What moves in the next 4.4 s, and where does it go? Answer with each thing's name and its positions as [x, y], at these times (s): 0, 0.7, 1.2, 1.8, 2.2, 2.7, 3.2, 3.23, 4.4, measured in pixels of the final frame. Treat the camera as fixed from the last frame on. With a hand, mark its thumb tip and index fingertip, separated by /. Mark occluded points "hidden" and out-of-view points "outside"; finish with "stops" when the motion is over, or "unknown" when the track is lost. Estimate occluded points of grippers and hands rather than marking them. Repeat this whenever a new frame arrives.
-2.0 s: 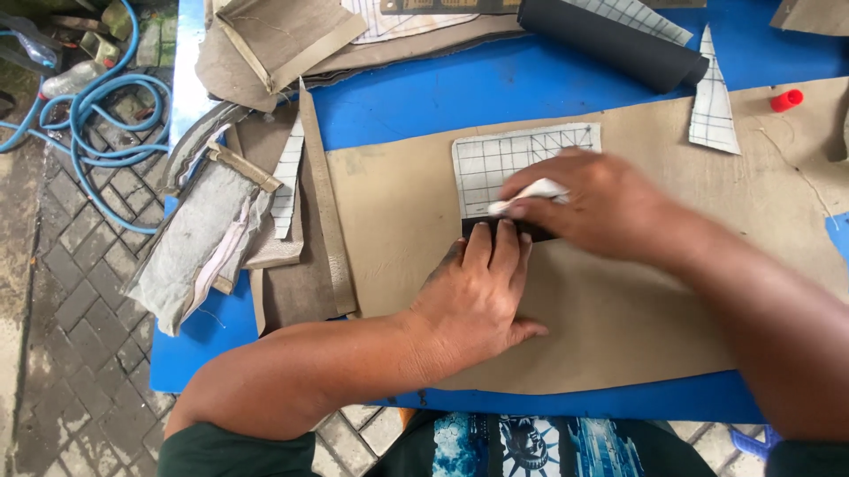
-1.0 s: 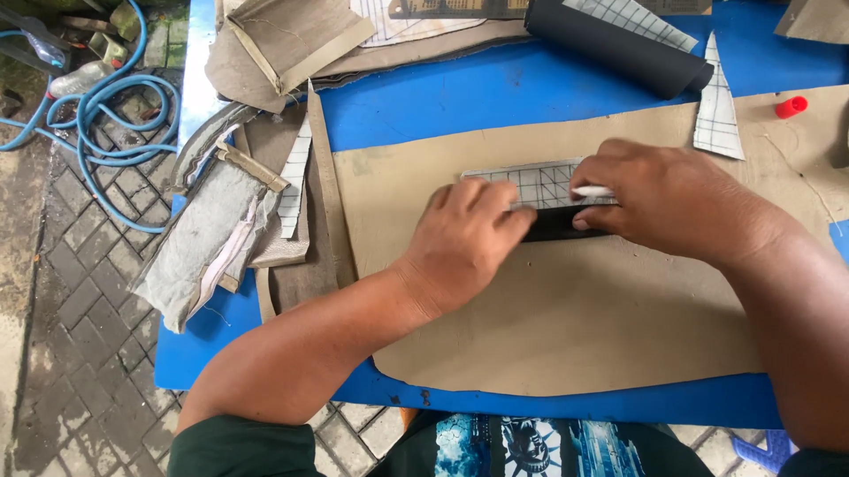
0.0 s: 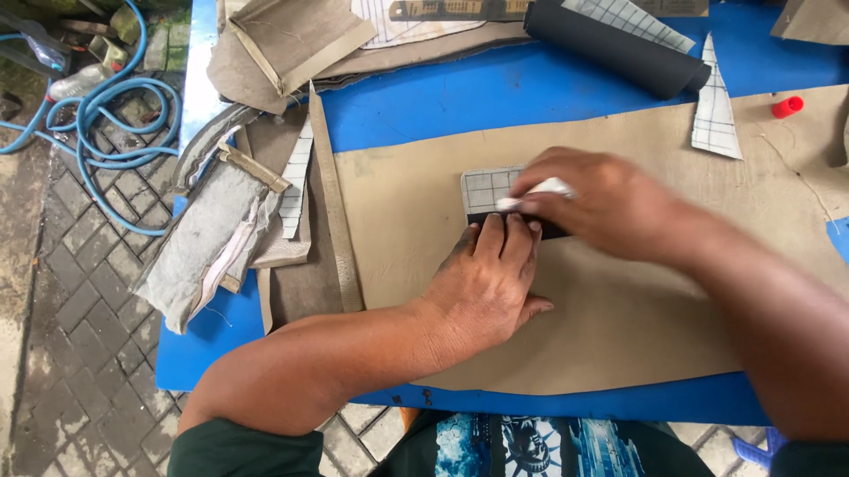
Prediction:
black sheet with white grid backing: [517, 205] [540, 204] [533, 201] [528, 195] [535, 212] [528, 207] stops
white glue tube: [536, 193] [587, 201] [591, 168] [607, 164] [607, 165] [591, 176] [599, 188] [602, 186] [606, 186]
left hand: [545, 305]/[529, 228] [497, 226]/[535, 207] [524, 243]/[521, 210] [498, 194]/[529, 170] [514, 250]/[535, 219] [536, 274]/[549, 211] [532, 267]/[550, 208] [533, 267]/[549, 208] [530, 260]/[534, 220]
right hand: [526, 202]/[514, 189] [583, 230]/[576, 202] [570, 189]/[564, 159] [576, 191]/[587, 173] [595, 181]/[584, 187] [558, 188]/[566, 187] [563, 218]/[565, 208] [567, 215]/[569, 205] [576, 210]/[570, 189]

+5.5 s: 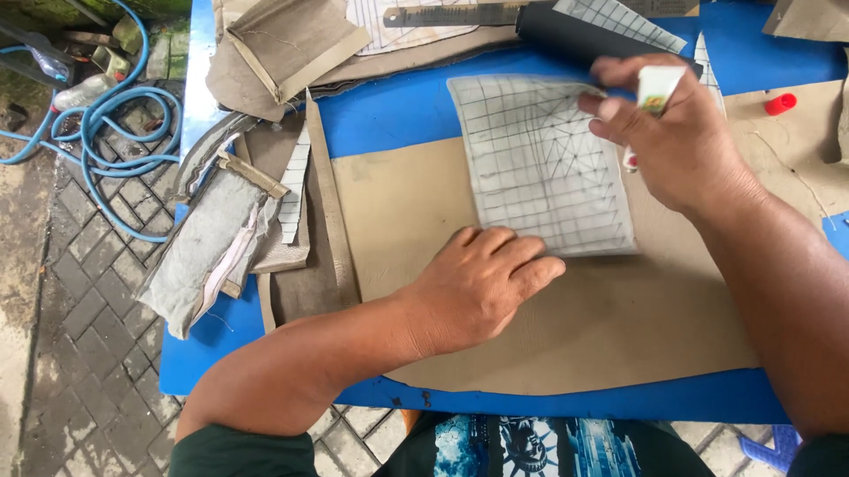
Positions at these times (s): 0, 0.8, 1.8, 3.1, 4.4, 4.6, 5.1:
black sheet with white grid backing: [544, 170] [533, 161] [533, 160] [548, 165] [541, 154] stops
white glue tube: [651, 103] [553, 214] [553, 246] [593, 198] [611, 163] [564, 197] [545, 214]
left hand: [511, 267]/[551, 264] [498, 276]/[520, 244] [493, 267]/[504, 243] [526, 274]/[515, 273] [563, 333]/[549, 239] [564, 373]/[542, 260] [561, 368]/[538, 260]
right hand: [601, 103]/[614, 79] [529, 237]/[523, 217] [537, 281]/[529, 269] [576, 229]/[574, 226] [605, 194]/[610, 175] [543, 216]/[528, 190] [534, 227]/[526, 207]

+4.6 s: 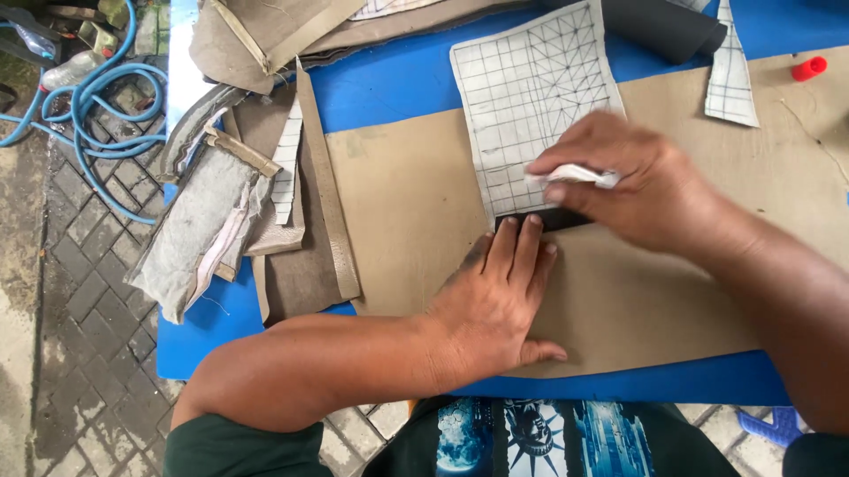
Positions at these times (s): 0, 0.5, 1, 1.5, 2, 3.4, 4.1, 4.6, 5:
black sheet with white grid backing: [541, 122] [542, 123] [545, 120] [540, 112] [543, 109] [543, 149] [541, 146] [543, 135] [535, 143]
white glue tube: [570, 175] [550, 193] [633, 148] [630, 161] [618, 170] [567, 190] [597, 213] [596, 183] [591, 208]
left hand: [567, 358]/[546, 242] [564, 353]/[542, 242] [564, 301]/[558, 212] [518, 206]/[533, 187] [499, 193]/[517, 192] [573, 339]/[560, 224] [548, 288]/[559, 220] [491, 195]/[510, 208] [501, 205]/[502, 226]
right hand: [548, 196]/[532, 167] [538, 207]/[530, 186] [638, 174]/[625, 162] [616, 184]/[610, 159] [620, 205]/[615, 159] [554, 207]/[543, 200] [599, 251]/[600, 219] [599, 199]/[601, 177] [605, 214]/[597, 199]

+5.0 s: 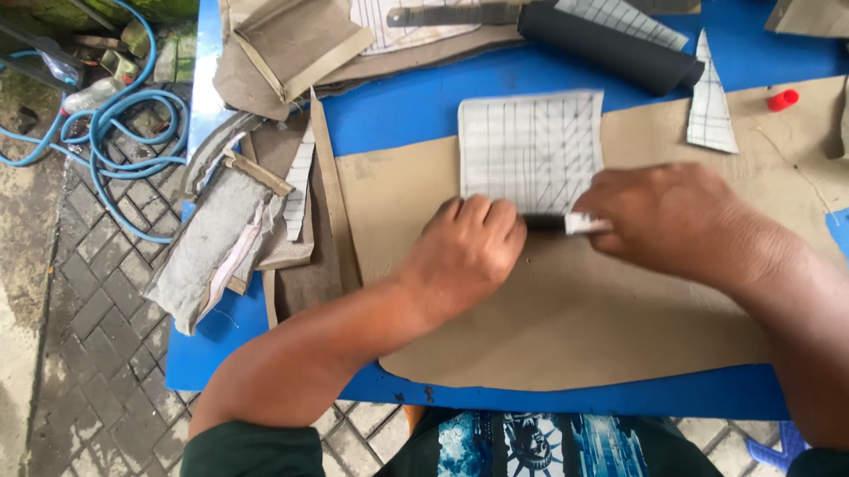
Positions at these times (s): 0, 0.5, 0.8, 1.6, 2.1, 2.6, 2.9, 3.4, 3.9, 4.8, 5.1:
black sheet with white grid backing: [531, 163] [525, 171] [525, 169] [531, 169] [529, 160] [526, 158] [524, 158] [526, 159] [528, 157] [538, 208] [535, 208]
white glue tube: [585, 224] [578, 154] [508, 207] [645, 180] [603, 186] [593, 186] [595, 185] [594, 187] [598, 180] [602, 218] [574, 170]
left hand: [499, 220]/[500, 239] [573, 329]/[550, 230] [574, 328]/[543, 245] [575, 317]/[553, 221] [503, 220]/[528, 198] [493, 196]/[504, 201] [513, 218]/[507, 197] [486, 207]/[501, 213] [485, 201]/[502, 212] [575, 378]/[568, 269] [576, 391]/[566, 275]
right hand: [598, 230]/[590, 215] [560, 155]/[541, 153] [508, 218]/[488, 199] [624, 187]/[630, 189] [588, 204]/[573, 195] [579, 217]/[576, 177] [584, 210]/[576, 175] [586, 225]/[577, 179] [585, 217]/[579, 179] [608, 260]/[594, 237] [559, 182]/[541, 155]

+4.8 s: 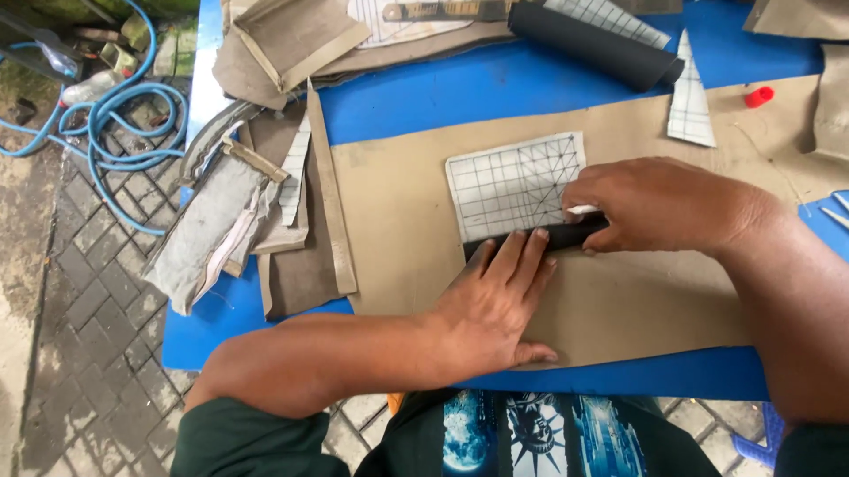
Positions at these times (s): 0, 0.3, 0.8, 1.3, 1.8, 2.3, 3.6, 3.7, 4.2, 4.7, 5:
black sheet with white grid backing: [521, 199] [519, 199] [516, 187] [523, 196] [516, 187] [522, 187] [519, 182] [519, 182] [518, 174] [514, 168] [501, 175]
white glue tube: [581, 209] [552, 160] [498, 215] [606, 166] [581, 182] [569, 146] [594, 157] [601, 153] [566, 164] [572, 121] [528, 140]
left hand: [554, 361]/[549, 257] [554, 374]/[548, 263] [534, 382]/[547, 265] [542, 338]/[551, 252] [494, 216]/[522, 201] [552, 328]/[532, 227] [547, 296]/[540, 218] [538, 282]/[537, 220] [491, 194]/[519, 178] [547, 282]/[516, 199] [544, 288]/[522, 204]
right hand: [586, 249]/[574, 228] [538, 172]/[521, 146] [489, 218]/[480, 215] [590, 173]/[601, 189] [560, 208]/[555, 197] [547, 152]/[558, 126] [590, 170]/[597, 154] [599, 170]/[614, 141] [551, 185]/[553, 174] [544, 134]/[564, 126] [512, 154]/[508, 131]

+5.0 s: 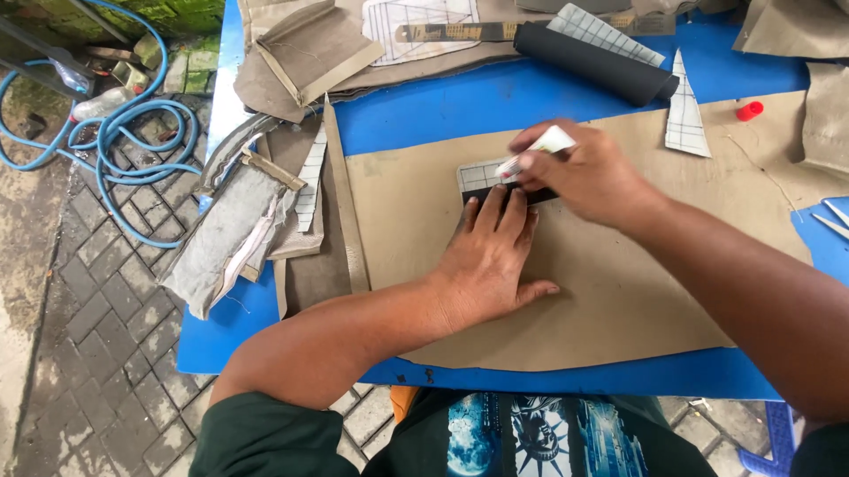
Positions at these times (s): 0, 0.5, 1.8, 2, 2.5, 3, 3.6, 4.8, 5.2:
black sheet with white grid backing: [511, 183] [519, 182] [517, 160] [512, 174] [507, 172] [505, 171] [495, 173] [513, 201] [510, 160]
white glue tube: [536, 150] [548, 138] [562, 144] [571, 140] [555, 116] [550, 136] [523, 156] [555, 124] [573, 93]
left hand: [553, 290]/[530, 210] [549, 288]/[528, 212] [494, 189]/[501, 149] [488, 188]/[502, 152] [487, 185]/[504, 175] [491, 182]/[486, 188] [477, 193]/[485, 141] [493, 275]/[500, 248] [485, 215]/[508, 219]
right hand: [521, 163]/[517, 141] [532, 164]/[537, 157] [555, 157]/[544, 142] [551, 158]/[558, 141] [536, 123]/[527, 116] [529, 137]/[531, 135] [501, 173]/[495, 160] [541, 145]/[555, 137] [539, 112]/[557, 75]

